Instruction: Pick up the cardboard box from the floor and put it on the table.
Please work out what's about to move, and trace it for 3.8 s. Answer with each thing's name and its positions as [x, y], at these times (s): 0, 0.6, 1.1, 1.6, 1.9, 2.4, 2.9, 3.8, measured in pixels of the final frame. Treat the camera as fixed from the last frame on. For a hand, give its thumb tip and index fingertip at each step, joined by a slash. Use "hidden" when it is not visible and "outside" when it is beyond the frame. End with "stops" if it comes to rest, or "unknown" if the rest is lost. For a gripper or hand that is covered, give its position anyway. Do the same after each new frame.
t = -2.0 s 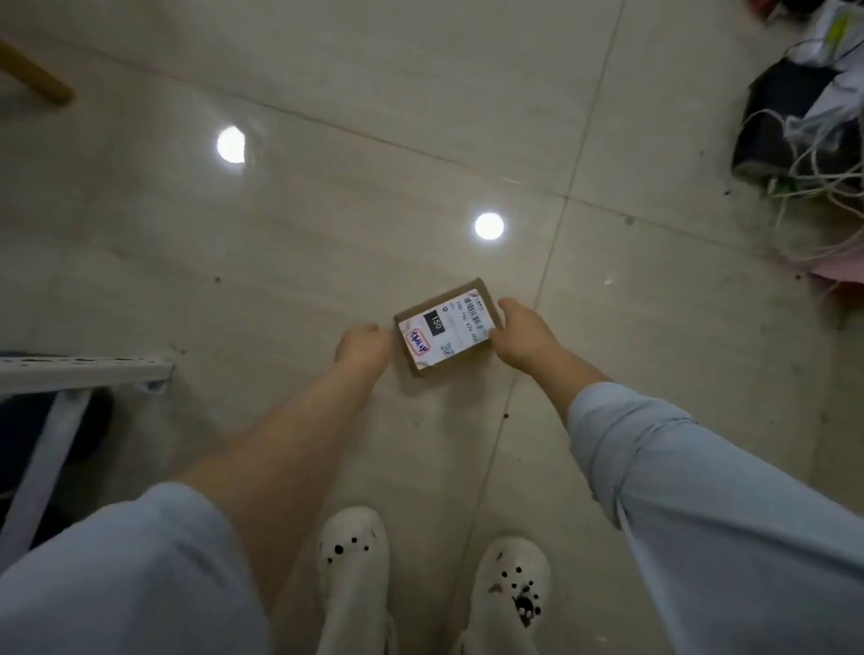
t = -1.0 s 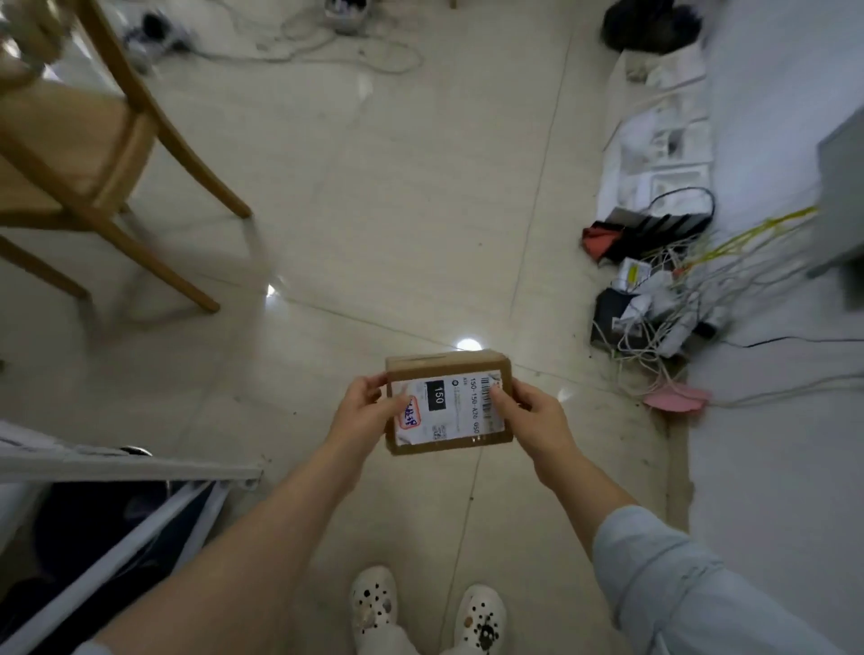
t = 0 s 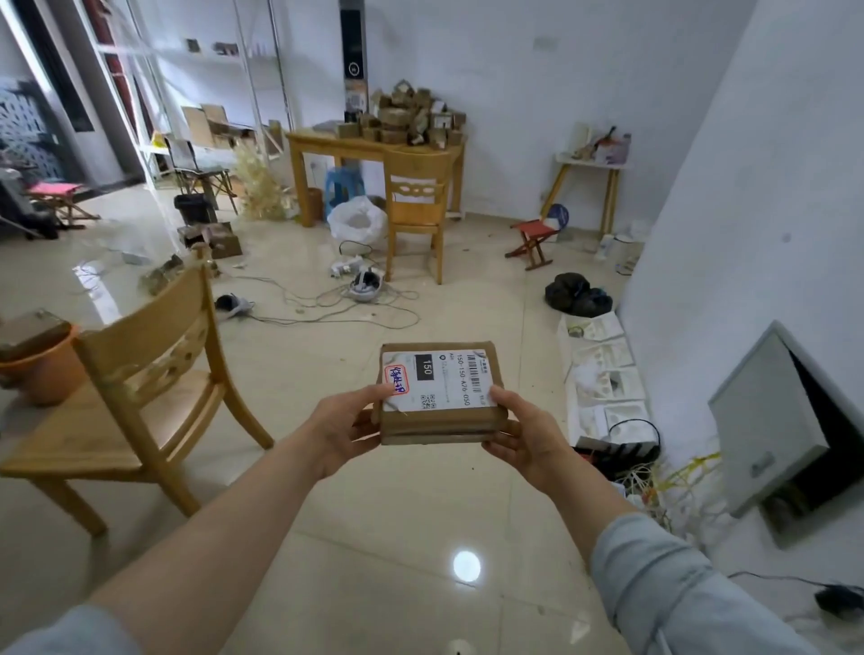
small cardboard box with white 150 label: [440, 392] [477, 244] [479, 184] [494, 160] [491, 145] [489, 129] [477, 130] [423, 122]
left hand: [395, 391]/[396, 399] [452, 238]/[449, 250] [461, 178]/[460, 188] [481, 154]/[479, 162] [480, 139]/[477, 149] [480, 121]/[475, 135] [471, 123]/[468, 136] [423, 119]/[420, 129]
right hand: [486, 391]/[483, 401] [506, 240]/[501, 254] [501, 181]/[498, 192] [510, 156]/[507, 165] [505, 142]/[503, 148] [501, 127]/[499, 131] [486, 125]/[485, 128] [447, 119]/[447, 121]

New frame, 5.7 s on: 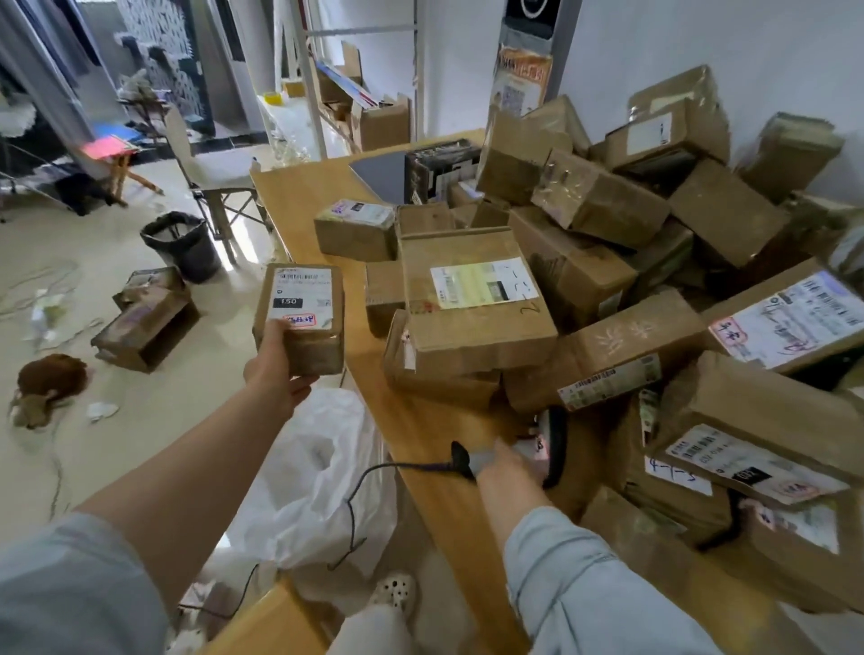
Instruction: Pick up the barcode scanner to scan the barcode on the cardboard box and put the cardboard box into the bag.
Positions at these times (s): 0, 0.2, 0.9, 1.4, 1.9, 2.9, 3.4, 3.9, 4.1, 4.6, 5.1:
small cardboard box with white 150 label: [300, 317] [294, 279] [334, 212] [319, 92] [313, 79] [226, 359] [262, 428] [245, 478] stops
gray and black barcode scanner: hidden [514, 453] [494, 318] [442, 185] [434, 167] [288, 327] [325, 375] [351, 394] [363, 373] [464, 366] [483, 363]
wide cardboard box with yellow and white label: [473, 297] [473, 297] [473, 297] [473, 297] [473, 297] [473, 297] [473, 297] [473, 297] [473, 297] [473, 297] [408, 284]
left hand: [288, 324]/[284, 346] [288, 292]/[278, 311] [329, 263]/[318, 260] [329, 148]/[300, 146] [325, 134]/[299, 134] [232, 356]/[196, 387] [269, 413]/[256, 423] [261, 403]/[257, 406] [280, 348]/[282, 341] [408, 273]/[415, 295] [388, 325]/[385, 310]

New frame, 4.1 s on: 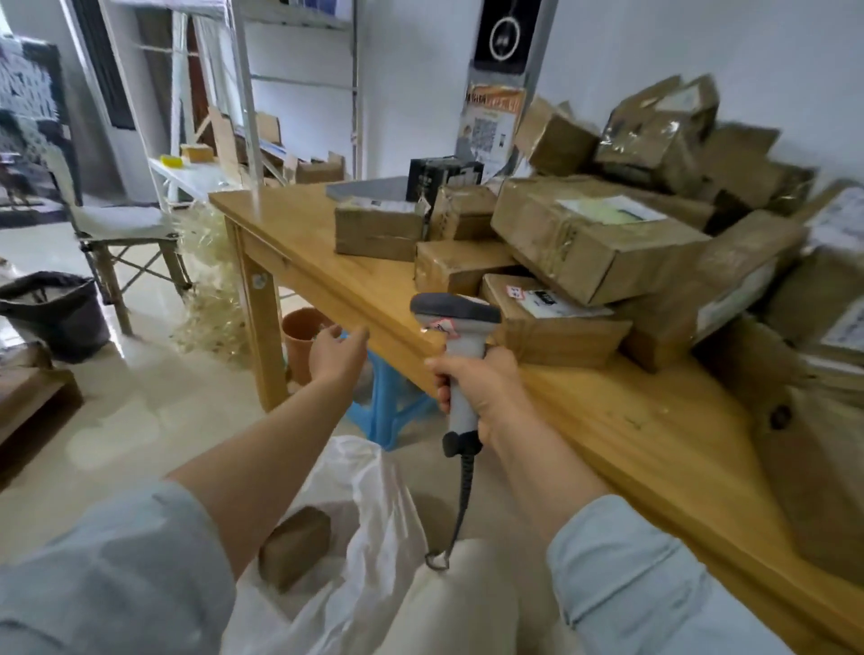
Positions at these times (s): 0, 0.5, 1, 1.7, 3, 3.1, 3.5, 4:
gray and black barcode scanner: [460, 354] [651, 279] [703, 275] [442, 328] [371, 402] [379, 401] [384, 411] [401, 406]
wide cardboard box with yellow and white label: [594, 236] [594, 236] [580, 193] [341, 274] [260, 384] [259, 404] [279, 474] [317, 538]
left hand: [366, 326]/[349, 328] [602, 166]/[547, 231] [575, 234]/[537, 238] [336, 217]/[317, 200] [275, 332]/[258, 324] [268, 359]/[248, 352] [281, 457]/[258, 460] [333, 387]/[311, 381]
right hand: [425, 368]/[438, 368] [603, 282]/[610, 281] [656, 261]/[658, 273] [404, 346]/[425, 330] [352, 434]/[361, 416] [353, 434]/[363, 422] [354, 433]/[363, 431] [370, 425]/[379, 421]

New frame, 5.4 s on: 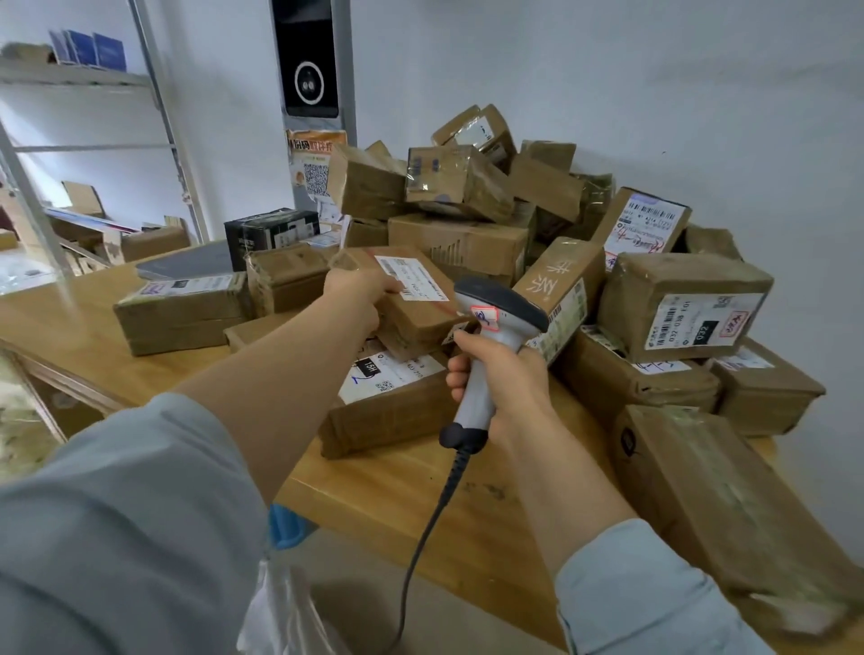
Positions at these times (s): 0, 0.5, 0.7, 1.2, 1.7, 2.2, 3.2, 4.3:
gray and black barcode scanner: [489, 348] [407, 391] [308, 432] [178, 509] [128, 522] [137, 533] [204, 575] [413, 445]
flat cardboard box with red stripe and white label: [402, 290] [295, 289] [196, 324] [28, 446] [12, 469] [10, 500] outside outside
cardboard box with 15H label and red sticker: [385, 397] [385, 397] [385, 397] [385, 397] [385, 397] [385, 397] [385, 397] [355, 399]
left hand: [405, 285]/[369, 281] [292, 256]/[248, 225] [182, 279]/[162, 249] [10, 399]/[9, 360] outside outside outside [321, 383]/[300, 355]
right hand: [450, 336]/[454, 349] [351, 398]/[368, 400] [253, 458]/[274, 457] [130, 556]/[147, 546] [83, 569]/[93, 568] [81, 577]/[103, 564] [158, 606]/[175, 606] [362, 443]/[372, 452]

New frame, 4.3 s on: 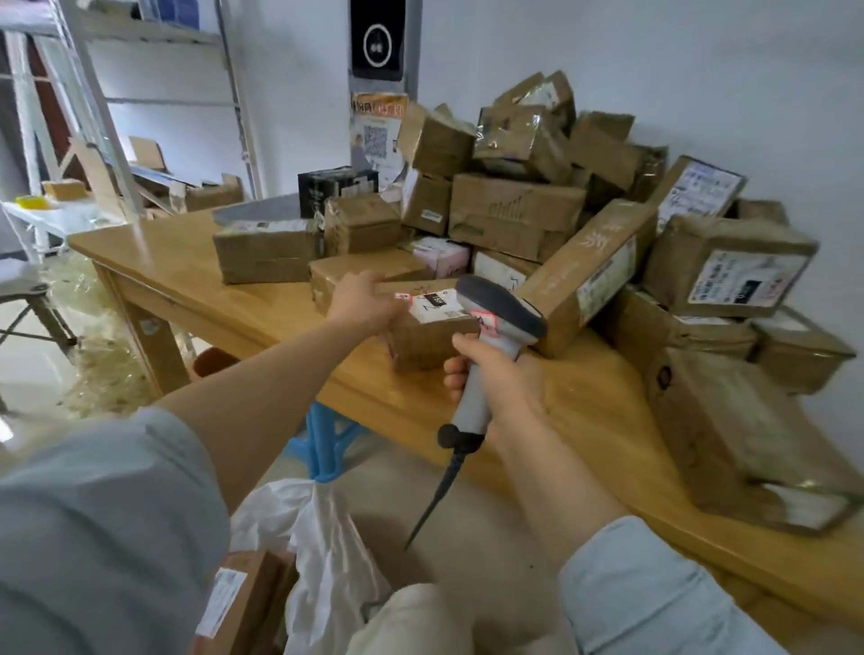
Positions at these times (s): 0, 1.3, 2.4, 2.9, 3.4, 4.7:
gray and black barcode scanner: [491, 344] [431, 332] [290, 386] [290, 472] [323, 505] [337, 483]
cardboard box with 15H label and red sticker: [429, 321] [306, 274] [140, 389] [183, 536] [216, 541] [270, 533]
left hand: [406, 301]/[386, 280] [291, 306]/[292, 286] [171, 401]/[147, 387] [199, 553]/[172, 557] [221, 562]/[202, 553] [267, 542]/[252, 515]
right hand: [451, 339]/[457, 348] [393, 312]/[403, 325] [242, 398]/[258, 408] [263, 507]/[272, 488] [302, 525]/[323, 517] [328, 497]/[334, 487]

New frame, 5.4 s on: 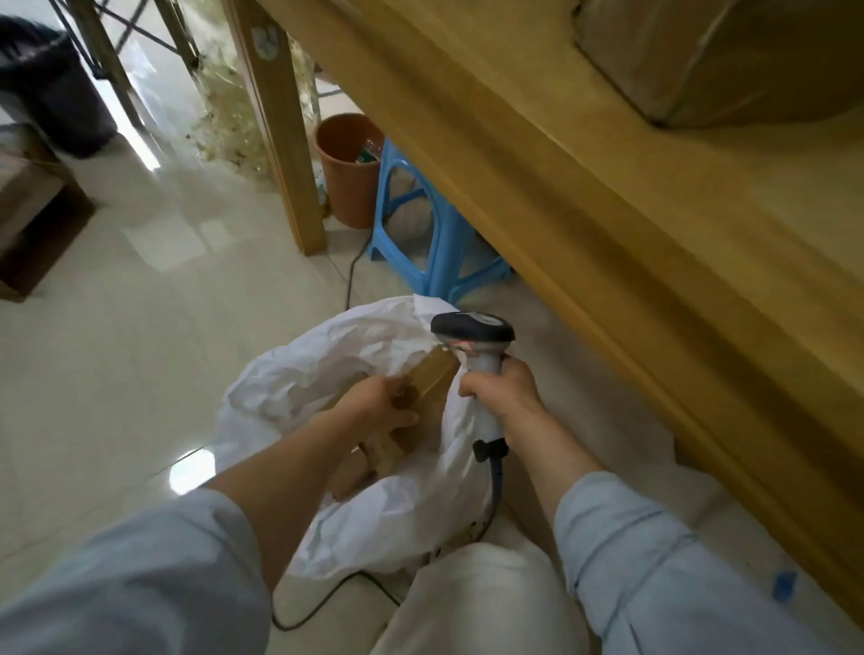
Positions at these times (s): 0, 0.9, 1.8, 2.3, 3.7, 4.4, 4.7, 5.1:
gray and black barcode scanner: [481, 365] [526, 360] outside outside hidden hidden hidden [433, 330]
oblong taped cardboard box: [722, 57] [722, 57] [756, 13] [836, 38] outside outside outside [188, 346]
left hand: [416, 408]/[412, 382] [380, 313]/[371, 263] [822, 9]/outside outside unknown
right hand: [459, 384]/[470, 366] [467, 394]/[461, 385] outside unknown

